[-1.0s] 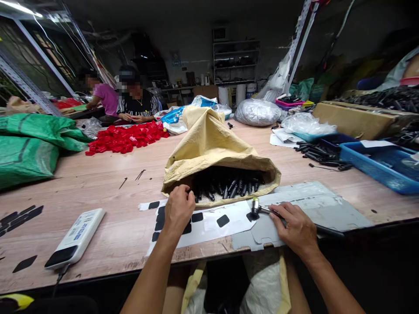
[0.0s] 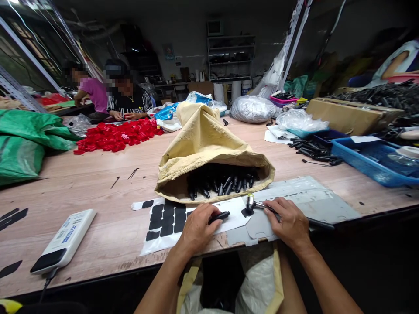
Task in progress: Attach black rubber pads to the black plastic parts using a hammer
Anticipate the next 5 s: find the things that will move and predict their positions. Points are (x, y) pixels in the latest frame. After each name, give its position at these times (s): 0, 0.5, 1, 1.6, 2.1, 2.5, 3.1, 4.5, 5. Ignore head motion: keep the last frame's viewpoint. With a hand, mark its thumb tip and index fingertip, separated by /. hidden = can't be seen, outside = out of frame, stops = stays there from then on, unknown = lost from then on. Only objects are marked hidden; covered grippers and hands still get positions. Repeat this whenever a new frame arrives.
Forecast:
small hammer with black handle: (278, 212) (278, 213) (252, 228) (259, 225) (278, 212) (278, 212) (278, 211) (278, 211) (267, 218)
black plastic part: (219, 216) (217, 218) (217, 218) (218, 217) (215, 218) (221, 228) hidden hidden hidden
left hand: (219, 221)/(220, 216) (218, 222)/(219, 217) (219, 222)/(218, 219) (217, 222)/(218, 217) (215, 222)/(215, 216) (224, 234)/(224, 229) (209, 208)/(209, 208) (218, 223)/(220, 216) (217, 223)/(218, 218)
right hand: (268, 208)/(265, 204) (267, 208)/(263, 203) (242, 223)/(231, 212) (250, 220)/(242, 210) (268, 206)/(264, 201) (268, 207)/(264, 202) (267, 207)/(264, 202) (267, 207)/(265, 202) (257, 213)/(251, 205)

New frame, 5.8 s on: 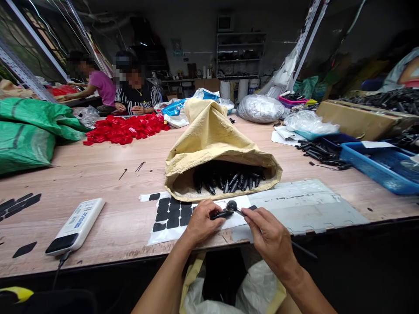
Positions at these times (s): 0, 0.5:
small hammer with black handle: (261, 224) (283, 213)
right hand: (252, 219)/(242, 209) (272, 207)/(268, 202)

